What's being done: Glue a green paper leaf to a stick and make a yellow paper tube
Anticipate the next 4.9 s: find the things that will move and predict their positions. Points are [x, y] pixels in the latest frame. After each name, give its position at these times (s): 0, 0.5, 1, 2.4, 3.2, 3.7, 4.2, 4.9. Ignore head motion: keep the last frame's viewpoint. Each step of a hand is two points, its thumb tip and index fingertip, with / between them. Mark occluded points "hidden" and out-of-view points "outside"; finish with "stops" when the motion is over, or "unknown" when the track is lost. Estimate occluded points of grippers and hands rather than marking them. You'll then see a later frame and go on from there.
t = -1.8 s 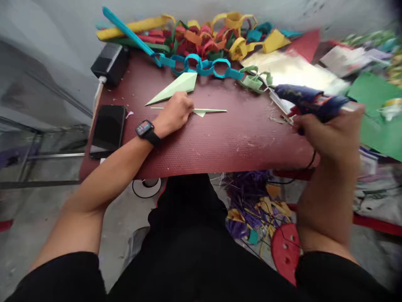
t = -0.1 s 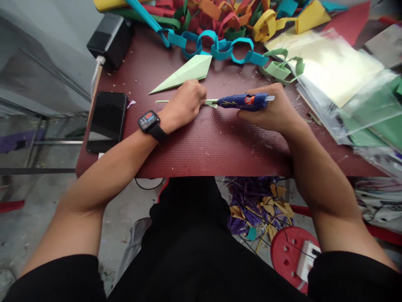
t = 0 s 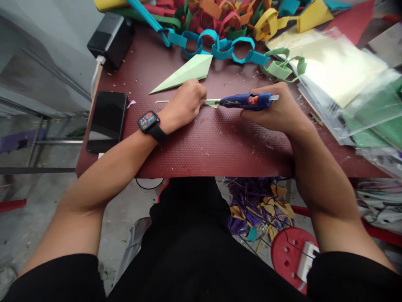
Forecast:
blue hot glue gun: [247, 102] [256, 100] [248, 105] [247, 104] [259, 98] [250, 101] [243, 105] [254, 103]
right hand: [238, 116]/[257, 113] [245, 115]/[264, 111] [233, 118]/[256, 117] [232, 116]/[261, 114] [241, 114]/[263, 110] [235, 114]/[256, 112] [229, 118]/[254, 116] [240, 117]/[263, 116]

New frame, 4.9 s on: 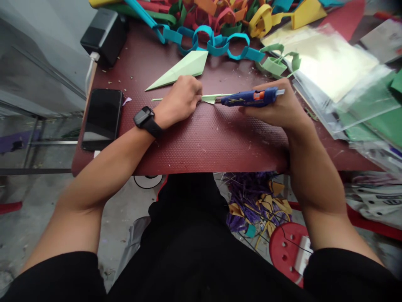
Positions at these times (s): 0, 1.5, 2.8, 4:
blue hot glue gun: [249, 98] [244, 99] hidden [286, 106]
thin rolled green paper stick: [201, 97] [201, 97] [209, 105] [211, 113]
left hand: [202, 99]/[207, 104] [198, 97]/[202, 102] [200, 106]/[202, 111] [205, 110]/[205, 119]
right hand: [236, 113]/[259, 111] [236, 113]/[255, 111] [237, 105]/[239, 112] [219, 112]/[220, 115]

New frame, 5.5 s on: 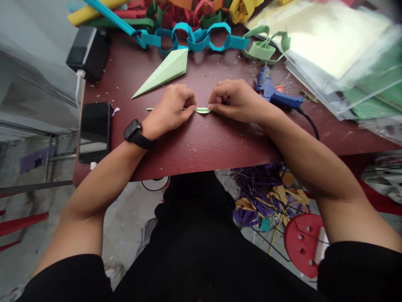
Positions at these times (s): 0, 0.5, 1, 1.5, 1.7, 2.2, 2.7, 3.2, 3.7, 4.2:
thin rolled green paper stick: [199, 110] [199, 111] [201, 112] [200, 112] [201, 113] [201, 114] [201, 115] [202, 116] [200, 118] [199, 119]
left hand: [193, 107]/[196, 112] [192, 109]/[195, 111] [194, 110]/[194, 111] [194, 111]/[195, 112] [195, 112]/[195, 111] [196, 113]/[195, 111] [195, 114]/[196, 114] [194, 117]/[195, 117] [193, 118]/[194, 119] [191, 120]/[191, 120]
right hand: [205, 110]/[212, 110] [209, 109]/[212, 110] [209, 111]/[213, 111] [205, 114]/[216, 110] [204, 114]/[215, 111] [203, 114]/[216, 110] [204, 117]/[217, 111] [205, 119]/[216, 111] stops

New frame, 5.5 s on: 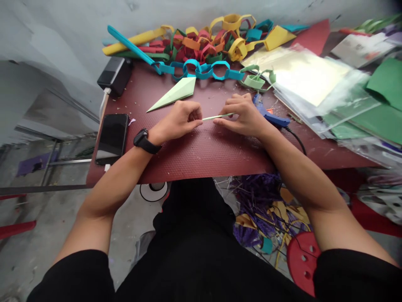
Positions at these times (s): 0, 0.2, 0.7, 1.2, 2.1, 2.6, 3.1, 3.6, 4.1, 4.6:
blue hot glue gun: [270, 116] [270, 116] [270, 116] [270, 116] [270, 116] [270, 116] [270, 116] [258, 114] [316, 60] [235, 103]
thin rolled green paper stick: [210, 117] [209, 114] [214, 86] [247, 80] [245, 78] [222, 103] [211, 119] stops
folded light green paper leaf: [175, 92] [175, 92] [175, 92] [180, 90] [180, 75] [182, 83] [185, 92] [184, 95] [184, 100] [188, 104]
left hand: [201, 122]/[200, 123] [199, 118]/[198, 120] [182, 92]/[180, 84] [173, 101]/[174, 81] [182, 91]/[174, 87] unknown
right hand: [212, 120]/[219, 122] [217, 112]/[220, 116] [239, 87]/[247, 94] [272, 63]/[279, 74] [270, 68]/[278, 70] [230, 104]/[230, 101] [261, 95]/[260, 85] [259, 121]/[262, 113] [271, 97]/[278, 92] [225, 120]/[237, 113]

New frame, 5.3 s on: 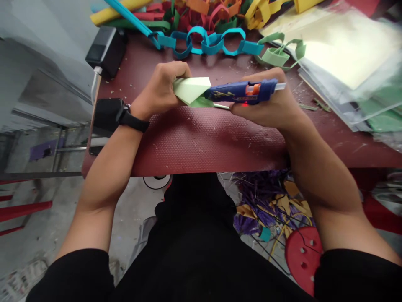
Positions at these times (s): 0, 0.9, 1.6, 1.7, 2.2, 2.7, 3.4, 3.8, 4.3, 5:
blue hot glue gun: [242, 92] [248, 86] [248, 90] [246, 91] [247, 94] [271, 76] [256, 78] [244, 84] stops
left hand: [197, 102]/[186, 89] [196, 121]/[196, 90] [196, 121]/[198, 90] [196, 120]/[198, 90] [192, 115]/[191, 88] [191, 110]/[188, 88] [191, 108]/[191, 85] [195, 110]/[193, 86] [196, 113]/[196, 89] [194, 110]/[195, 88]
right hand: [233, 108]/[246, 106] [231, 104]/[249, 101] [236, 111]/[254, 104] [236, 110]/[254, 105] [242, 112]/[254, 111] [249, 104]/[276, 95] [233, 104]/[252, 94] [231, 107]/[250, 99] [231, 108]/[246, 101] unknown

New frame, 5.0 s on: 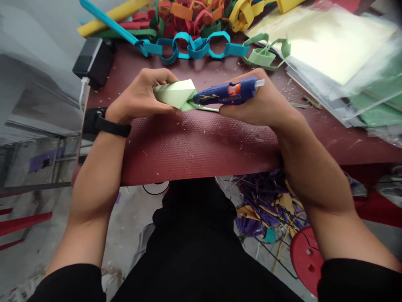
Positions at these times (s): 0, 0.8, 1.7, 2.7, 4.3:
blue hot glue gun: [228, 87] [228, 85] [228, 87] [245, 82] [247, 83]
left hand: [182, 116]/[182, 93] [183, 113]/[177, 92] [185, 115]/[180, 93] [182, 114]/[179, 92] [184, 125]/[187, 93]

